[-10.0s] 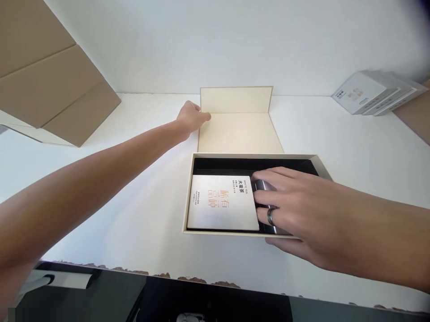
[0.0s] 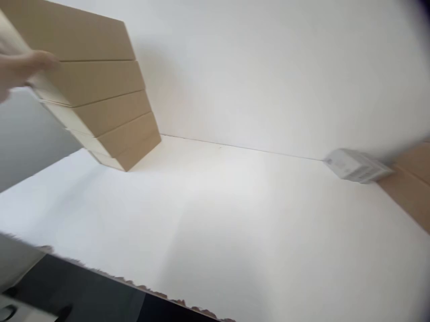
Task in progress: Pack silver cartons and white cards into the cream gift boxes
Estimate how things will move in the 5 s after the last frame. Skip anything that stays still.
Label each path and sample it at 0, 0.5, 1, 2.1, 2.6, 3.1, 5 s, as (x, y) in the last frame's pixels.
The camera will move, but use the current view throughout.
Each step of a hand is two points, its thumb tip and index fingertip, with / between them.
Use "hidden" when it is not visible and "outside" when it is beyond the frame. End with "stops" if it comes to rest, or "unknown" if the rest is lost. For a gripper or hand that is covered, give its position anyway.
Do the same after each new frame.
cream gift box with tan lid: hidden hidden (336, 230) (279, 225) (280, 235) (280, 227) (272, 240)

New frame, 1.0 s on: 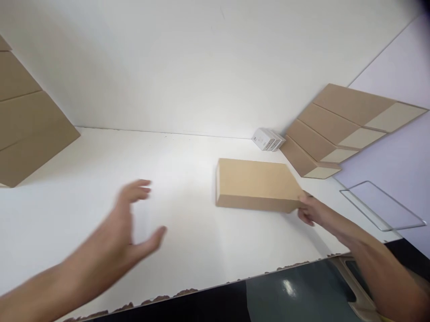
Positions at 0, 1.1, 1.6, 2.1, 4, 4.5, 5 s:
cream gift box with tan lid: (257, 185) (218, 193) (218, 201) (211, 194) (211, 207) stops
left hand: (171, 228)/(159, 200) (175, 225)/(172, 235) (177, 232)/(170, 249) (156, 239)/(160, 242) unknown
right hand: (295, 193)/(287, 199) (245, 205)/(258, 205) (252, 214)/(260, 207) (296, 160)/(271, 165) (253, 148)/(243, 151) (248, 148)/(240, 150) (249, 157)/(241, 155)

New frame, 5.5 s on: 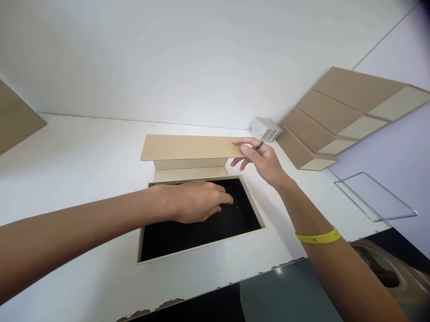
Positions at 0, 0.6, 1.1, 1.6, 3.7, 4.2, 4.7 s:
cream gift box with tan lid: (200, 213) (201, 216) (202, 218) (200, 216) (209, 206) stops

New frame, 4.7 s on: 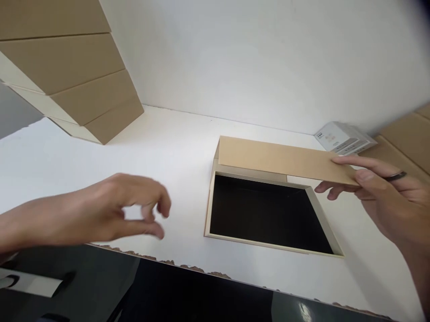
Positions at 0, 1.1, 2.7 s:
cream gift box with tan lid: (269, 208) (267, 210) (206, 211)
right hand: (347, 170)/(333, 161) (333, 177)/(322, 167) (284, 148)/(278, 135)

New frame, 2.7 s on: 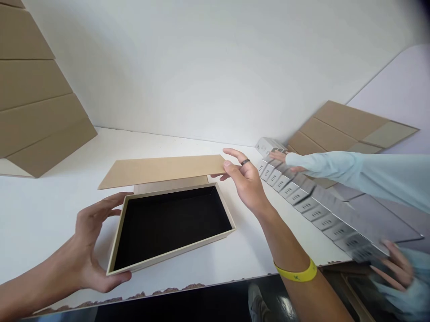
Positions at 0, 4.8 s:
cream gift box with tan lid: (171, 224) (201, 196)
row of silver cartons: (316, 206) (240, 144)
left hand: (127, 264)/(114, 204) (216, 143)/(210, 137)

